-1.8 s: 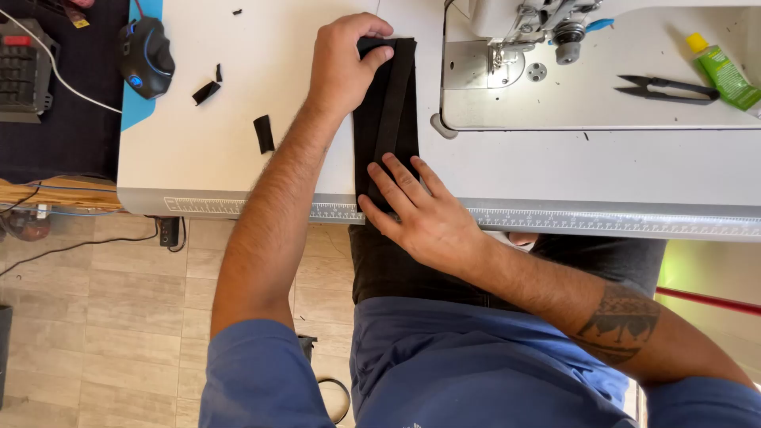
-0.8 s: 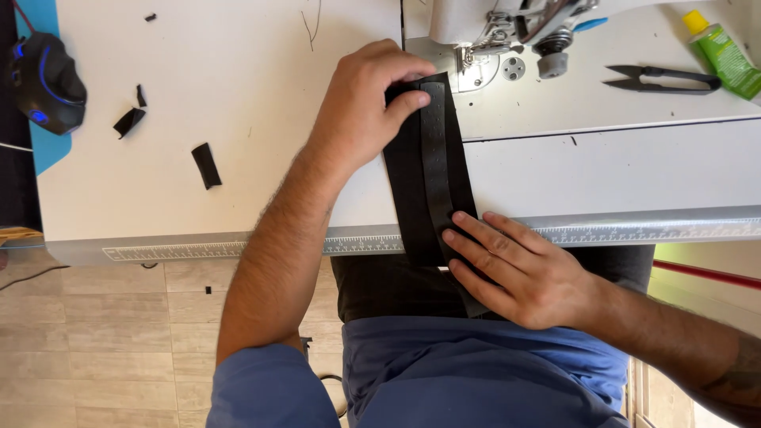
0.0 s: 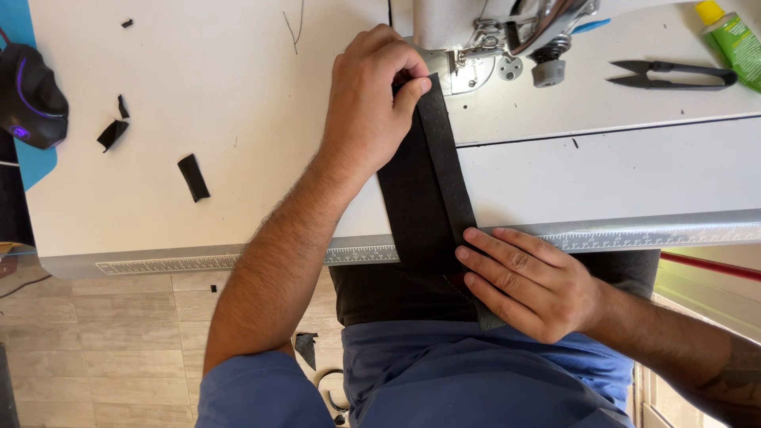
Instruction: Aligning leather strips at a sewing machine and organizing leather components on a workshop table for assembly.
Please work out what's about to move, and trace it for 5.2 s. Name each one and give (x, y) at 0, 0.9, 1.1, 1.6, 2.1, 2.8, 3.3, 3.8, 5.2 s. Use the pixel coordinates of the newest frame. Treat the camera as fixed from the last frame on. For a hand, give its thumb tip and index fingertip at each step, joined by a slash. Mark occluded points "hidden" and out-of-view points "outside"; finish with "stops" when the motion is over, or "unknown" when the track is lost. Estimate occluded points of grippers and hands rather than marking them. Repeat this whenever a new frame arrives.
wide black leather panel: (411, 181) (412, 183) (414, 184) (417, 173) (416, 167) (415, 171) (417, 166) stops
narrow black leather strip: (453, 190) (453, 188) (455, 194) (455, 182) (457, 176) (454, 177) stops
left hand: (425, 83)/(418, 83) (435, 91)/(423, 86) (446, 97)/(435, 94) (436, 86)/(436, 90) (431, 61)/(420, 67) (429, 60)/(425, 65) (432, 95)/(438, 78) (432, 88)/(441, 86) (437, 117)/(445, 95)
right hand: (475, 288)/(468, 280) (480, 336)/(479, 259) (485, 193)/(474, 156) (471, 186)/(460, 147) (468, 183)/(460, 125) (463, 180)/(458, 121) (480, 160)/(475, 134) (479, 179)/(467, 150) unknown

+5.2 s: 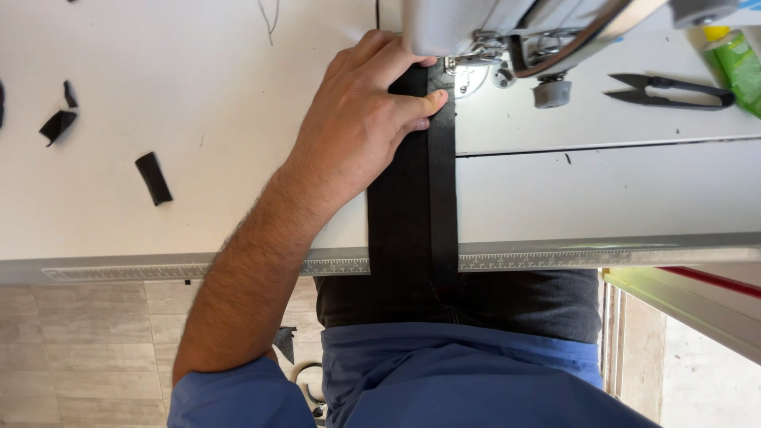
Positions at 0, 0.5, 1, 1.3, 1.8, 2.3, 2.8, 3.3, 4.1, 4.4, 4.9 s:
wide black leather panel: (401, 172) (407, 185) (408, 172) (405, 168) (417, 182) (420, 174) (419, 176) (419, 174) (418, 172) stops
narrow black leather strip: (442, 184) (449, 193) (450, 180) (448, 177) (451, 165) stops
left hand: (430, 121)/(440, 99) (434, 130)/(444, 112) (444, 115)/(449, 95) (445, 110)/(445, 89) (460, 136)/(445, 86) (463, 134)/(445, 84) (460, 139)/(446, 88) (461, 140)/(445, 94) (451, 135)/(450, 85) (449, 131)/(447, 88) (449, 135)/(443, 101)

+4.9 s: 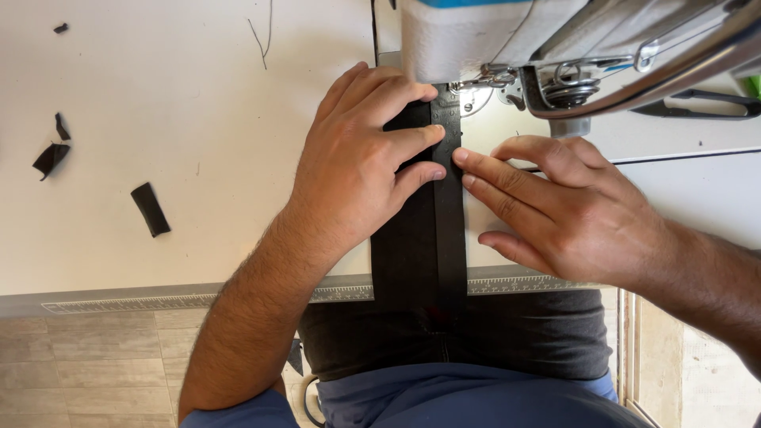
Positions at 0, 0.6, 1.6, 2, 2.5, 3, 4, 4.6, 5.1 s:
wide black leather panel: (415, 204) (411, 184) (417, 190) (418, 196) (416, 177) (416, 168) (412, 121) (412, 122) (411, 106)
narrow black leather strip: (449, 200) (446, 184) (449, 175) (449, 172) (449, 146) (450, 138) (448, 134) (449, 130) (447, 102)
left hand: (445, 169)/(437, 136) (441, 136)/(435, 102) (437, 159)/(432, 147) (442, 168)/(426, 149) (443, 141)/(432, 120) (431, 137)/(429, 122) (433, 149)/(436, 146) (431, 148)/(437, 148) (427, 139)/(437, 115)
right hand: (477, 236)/(472, 176) (475, 222)/(470, 146) (483, 236)/(478, 184) (480, 237)/(471, 178) (478, 214)/(474, 150) (488, 219)/(485, 177) (481, 224)/(475, 173) (479, 223)/(474, 168) (478, 214)/(473, 141)

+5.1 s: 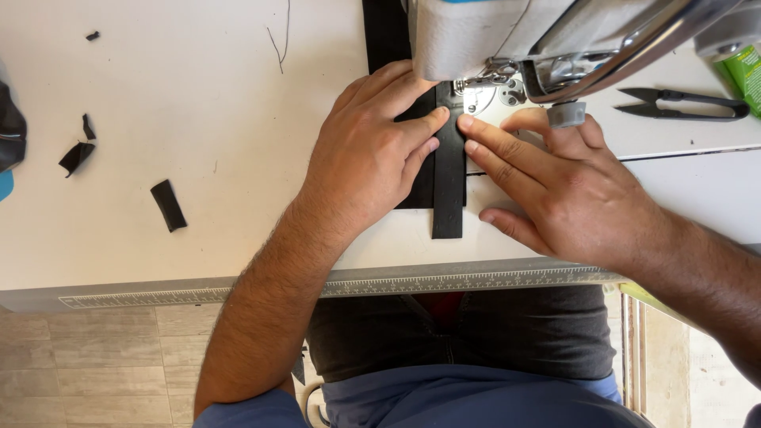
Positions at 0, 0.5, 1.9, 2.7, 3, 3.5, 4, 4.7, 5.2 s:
wide black leather panel: (417, 108) (418, 109) (387, 41) (390, 48) (390, 46) (387, 49) (388, 49) (390, 34) (387, 29)
left hand: (432, 139)/(442, 117) (435, 148)/(438, 128) (433, 147)/(434, 125) (439, 150)/(437, 133) (438, 143)/(438, 129) (448, 161)/(446, 133) (448, 166)/(442, 146) (446, 141)/(441, 127) (431, 117)/(428, 128)
right hand: (481, 211)/(476, 141) (488, 217)/(485, 166) (486, 233)/(477, 181) (491, 240)/(485, 206) (485, 237)/(479, 195) (487, 229)/(456, 198) (486, 225)/(478, 186) (482, 221)/(473, 170) (479, 213)/(474, 147)

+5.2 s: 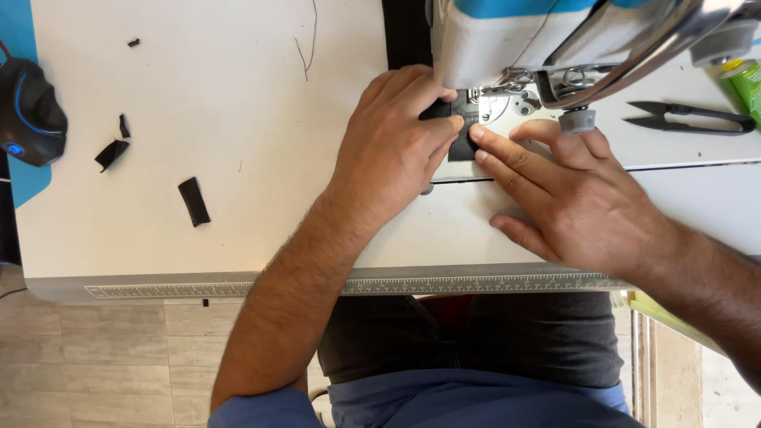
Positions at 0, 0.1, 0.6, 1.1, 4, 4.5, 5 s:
wide black leather panel: (409, 42) (410, 42) (408, 44) (407, 37) (322, 265) (350, 275) (382, 281)
narrow black leather strip: (465, 112) (465, 113) (466, 114) (465, 108) (356, 196) (385, 203) (414, 209)
black thread snips: (688, 118) (688, 118) (688, 118) (688, 118) (688, 118) (635, 157) (469, 245)
left hand: (447, 124)/(444, 134) (447, 136)/(457, 136) (433, 145)/(457, 137) (418, 144)/(455, 120) (350, 202)/(349, 203) (379, 208)/(375, 211) (406, 218)/(407, 210)
right hand: (491, 216)/(487, 153) (491, 220)/(487, 153) (533, 194)/(553, 137) (521, 192)/(551, 129) outside (629, 160)/(624, 143) (481, 237)/(452, 239)

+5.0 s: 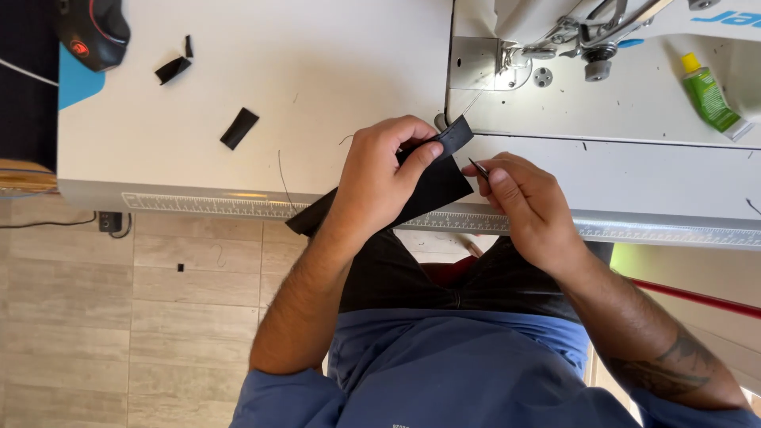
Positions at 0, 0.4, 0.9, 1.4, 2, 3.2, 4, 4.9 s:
wide black leather panel: (410, 200) (430, 200) (441, 206) (445, 206) (447, 213) (556, 330) (526, 331) (538, 356)
narrow black leather strip: (446, 140) (456, 153) (459, 162) (459, 163) (463, 167) (596, 323) (564, 360) (563, 397)
black thread snips: (485, 174) (491, 148) (482, 137) (482, 132) (488, 149) hidden (632, 338) (591, 342)
left hand: (438, 147)/(439, 141) (443, 160)/(442, 156) (444, 170)/(443, 169) (446, 174)/(444, 171) (451, 177)/(450, 174) (559, 366)/(574, 245) (567, 348)/(549, 334) (586, 384)/(566, 371)
right hand: (495, 168)/(468, 175) (505, 149)/(495, 167) (484, 130)/(487, 161) (487, 129)/(494, 160) (496, 148)/(501, 180) (574, 338)/(566, 326) (664, 345)/(597, 325) (606, 356)/(584, 350)

